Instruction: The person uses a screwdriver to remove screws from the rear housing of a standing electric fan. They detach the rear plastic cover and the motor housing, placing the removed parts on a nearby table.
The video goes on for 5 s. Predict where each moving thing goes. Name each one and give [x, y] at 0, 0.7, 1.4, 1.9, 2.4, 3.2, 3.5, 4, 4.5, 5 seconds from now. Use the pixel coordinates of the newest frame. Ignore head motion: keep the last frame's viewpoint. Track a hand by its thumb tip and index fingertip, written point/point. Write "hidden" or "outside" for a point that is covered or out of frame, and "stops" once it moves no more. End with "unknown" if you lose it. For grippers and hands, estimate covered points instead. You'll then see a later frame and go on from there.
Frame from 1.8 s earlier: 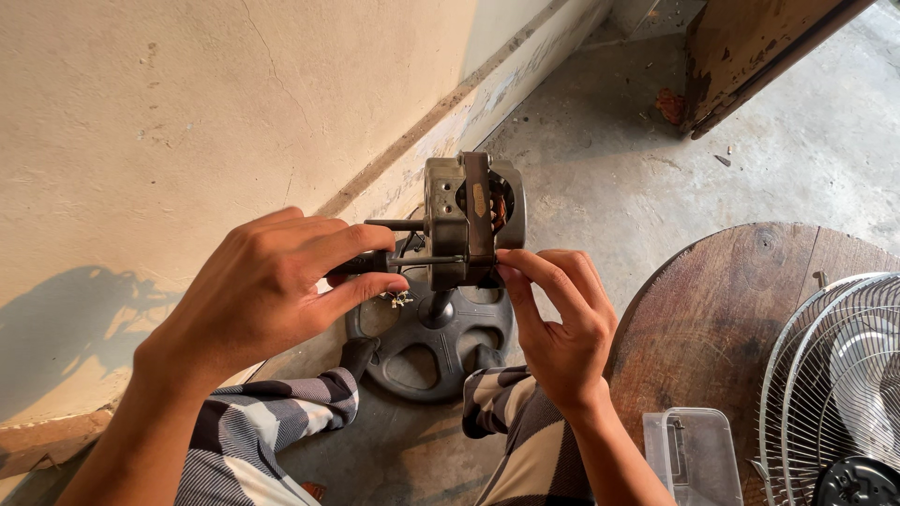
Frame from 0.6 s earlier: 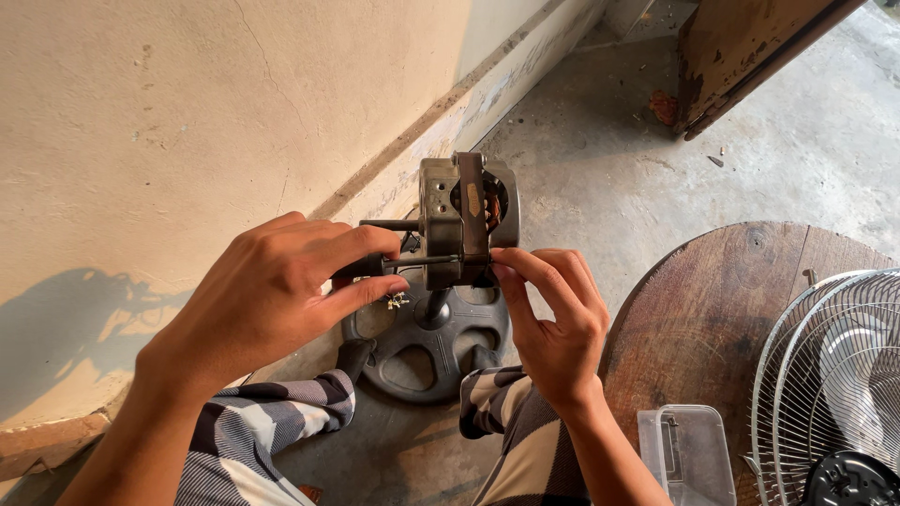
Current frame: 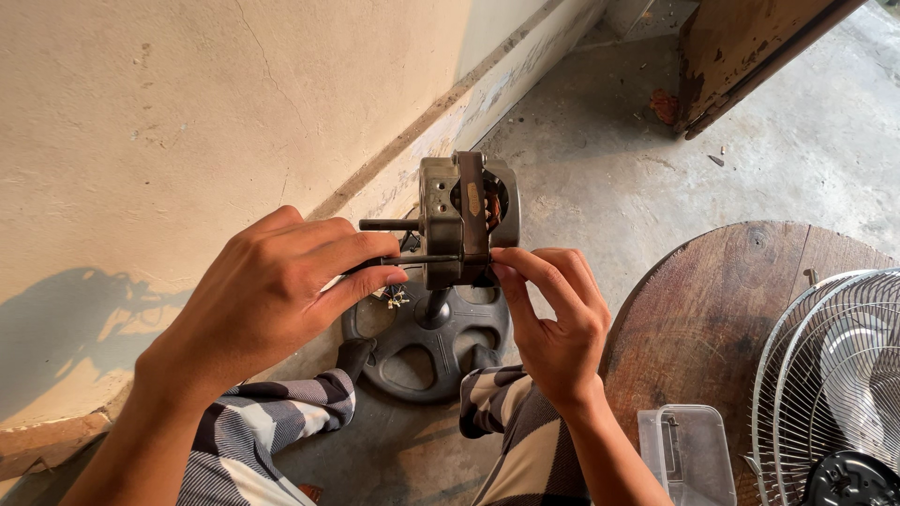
left hand: [392, 292]/[392, 264] [396, 285]/[395, 268] [393, 282]/[395, 266] [401, 274]/[398, 265] [400, 289]/[391, 266] [402, 289]/[397, 268] [402, 279]/[400, 266] stops

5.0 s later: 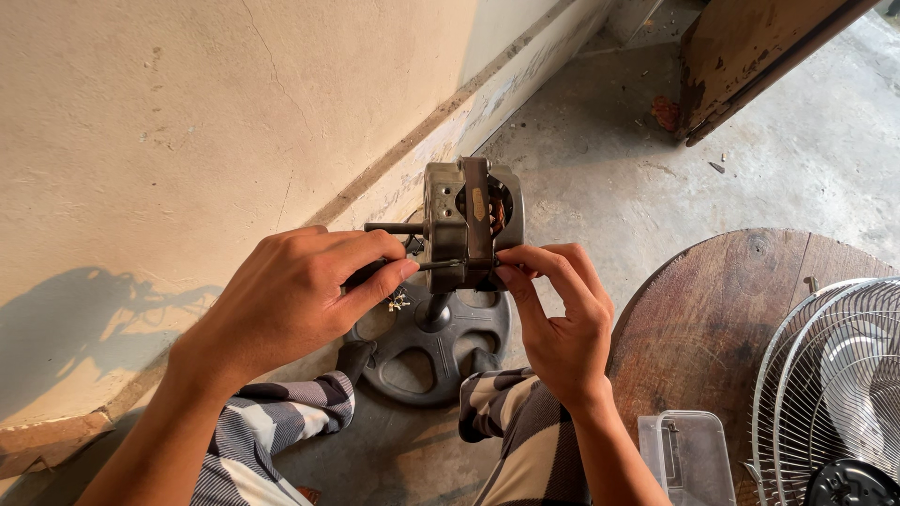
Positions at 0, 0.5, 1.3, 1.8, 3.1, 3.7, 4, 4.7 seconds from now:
black-handled screwdriver: [377, 267] [380, 267] [383, 270] [396, 267] [403, 263] [382, 256] stops
left hand: [409, 281]/[401, 279] [415, 286]/[401, 277] [405, 292]/[405, 270] [406, 292]/[409, 272] [406, 279]/[404, 267] [407, 276]/[411, 252] stops

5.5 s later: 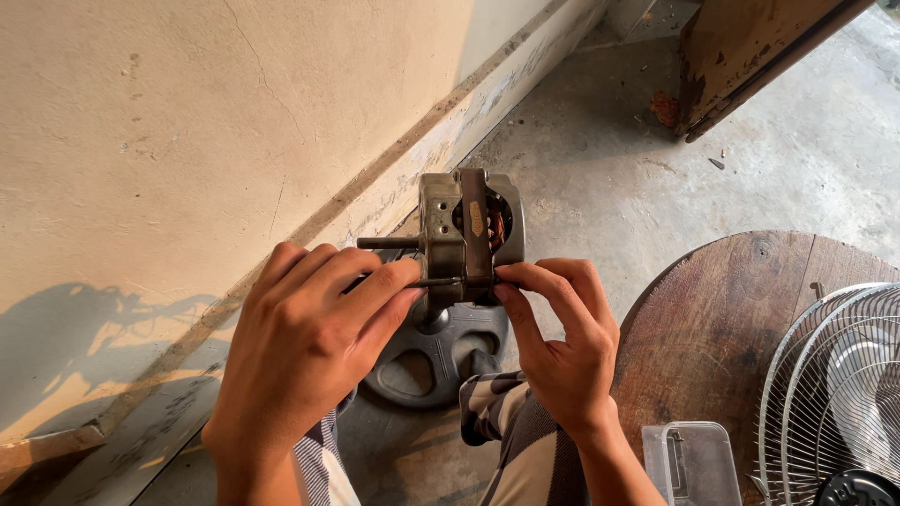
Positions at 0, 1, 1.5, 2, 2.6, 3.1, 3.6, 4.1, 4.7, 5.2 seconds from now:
black-handled screwdriver: [371, 284] [371, 285] [368, 285] [367, 282] [386, 279] [420, 294] [421, 297] [429, 297] [432, 300] [406, 302]
long metal bolt: hidden hidden hidden hidden hidden hidden hidden [480, 283] [472, 283] [451, 286]
left hand: [409, 297]/[405, 278] [410, 300]/[406, 279] [415, 305]/[412, 273] [414, 300]/[413, 272] [402, 291]/[389, 281] [448, 302]/[439, 283] [455, 296]/[452, 272] [449, 304]/[446, 274] [443, 312]/[446, 279] [436, 303]/[425, 285]
right hand: [504, 288]/[509, 268] [504, 292]/[510, 270] [502, 288]/[509, 267] [503, 291]/[510, 269] [515, 292]/[524, 272] [517, 299]/[521, 277] [515, 302]/[520, 277] [511, 304]/[515, 280] [511, 309]/[515, 287] [512, 312]/[515, 288]

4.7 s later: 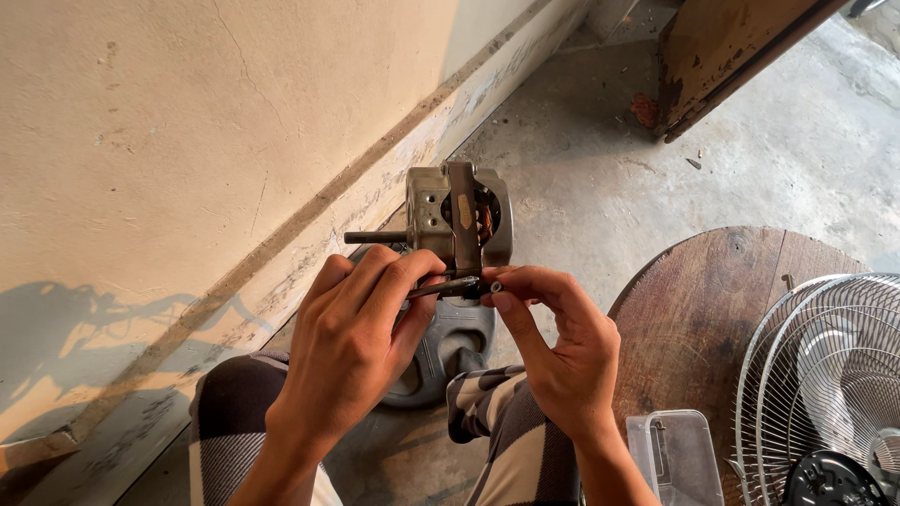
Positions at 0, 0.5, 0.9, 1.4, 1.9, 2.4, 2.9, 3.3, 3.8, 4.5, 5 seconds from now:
black-handled screwdriver: [422, 291] [396, 293] [371, 304] [358, 393] [354, 454] outside outside outside outside outside outside
long metal bolt: [461, 274] [441, 277] [420, 285] [407, 372] [408, 435] [446, 500] outside outside outside outside outside
small metal nut: [496, 287] [498, 288] [503, 295] [475, 341] [465, 418] [456, 486] outside outside outside outside outside
left hand: [433, 303]/[436, 269] [426, 294]/[415, 276] [408, 300]/[392, 285] [390, 397]/[380, 372] [386, 457]/[382, 431] outside/[431, 489] outside outside outside outside outside
right hand: [500, 300]/[504, 278] [501, 303]/[504, 279] [509, 308]/[512, 288] [478, 353]/[485, 336] [453, 434]/[448, 415] [462, 499]/[465, 474] outside/[481, 499] outside outside outside outside

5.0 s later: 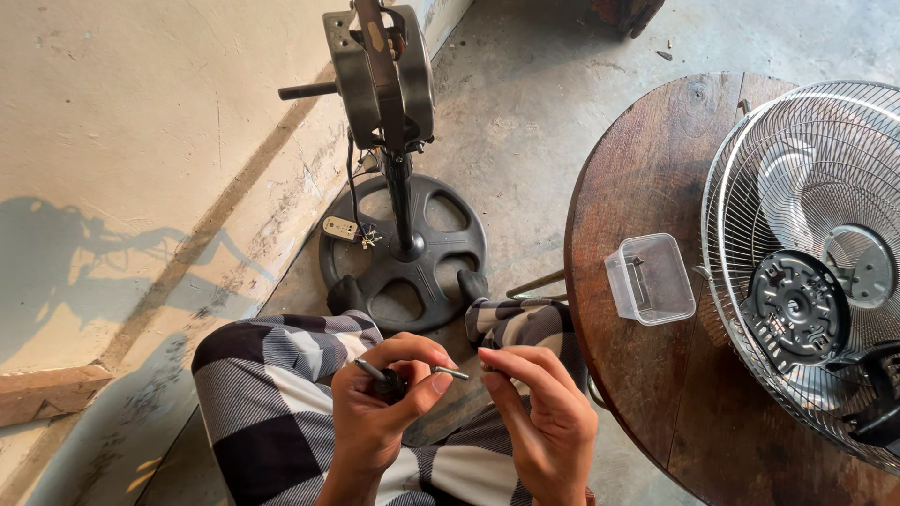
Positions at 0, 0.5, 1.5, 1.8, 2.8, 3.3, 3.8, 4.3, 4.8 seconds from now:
black-handled screwdriver: [384, 379] [390, 382] [386, 386] [390, 391] [397, 401] stops
long metal bolt: [451, 372] [456, 370] [461, 368] [465, 370] stops
left hand: [443, 379]/[436, 362] [448, 381]/[439, 367] [448, 381]/[437, 367] [449, 384]/[441, 370] [460, 388]/[452, 374] [459, 389]/[456, 375] [454, 385]/[450, 373] [453, 384]/[452, 369] [456, 388]/[453, 361]
right hand: [489, 382]/[490, 352] [486, 380]/[485, 354] [471, 380]/[472, 353] [473, 380]/[476, 356] [478, 383]/[482, 363] [479, 385]/[484, 371] [484, 382]/[486, 365] stops

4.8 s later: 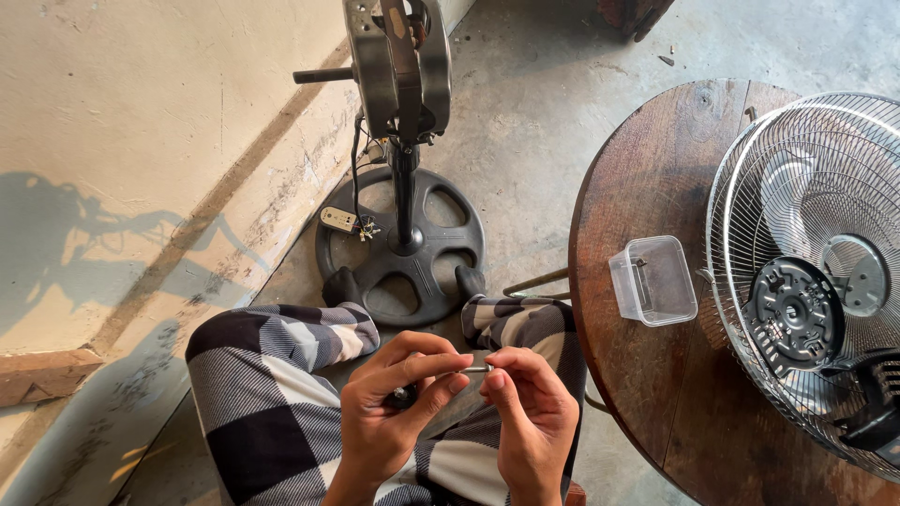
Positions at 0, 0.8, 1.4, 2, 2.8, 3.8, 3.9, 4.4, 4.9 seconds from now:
black-handled screwdriver: [401, 395] [388, 393] [378, 382] stops
long metal bolt: [475, 368] [473, 368] [461, 360] [461, 357] [451, 353] [457, 360] [456, 361] [457, 366] [459, 368]
small metal nut: [489, 368] [487, 368] [475, 363] [472, 357] [464, 355] [470, 363] [468, 363] [470, 370] [471, 371]
left hand: [464, 384]/[463, 357] [459, 381]/[443, 353] [441, 367]/[419, 348] [439, 364]/[419, 353] [432, 360]/[409, 349] [435, 367]/[412, 348] [436, 368]/[413, 349] stops
right hand: [492, 374]/[492, 359] [494, 370]/[488, 357] [476, 374]/[474, 361] [475, 363]/[465, 375] [477, 366]/[473, 353] [463, 374]/[471, 353] [463, 375]/[472, 354] [464, 379]/[476, 357] [463, 382]/[479, 361]

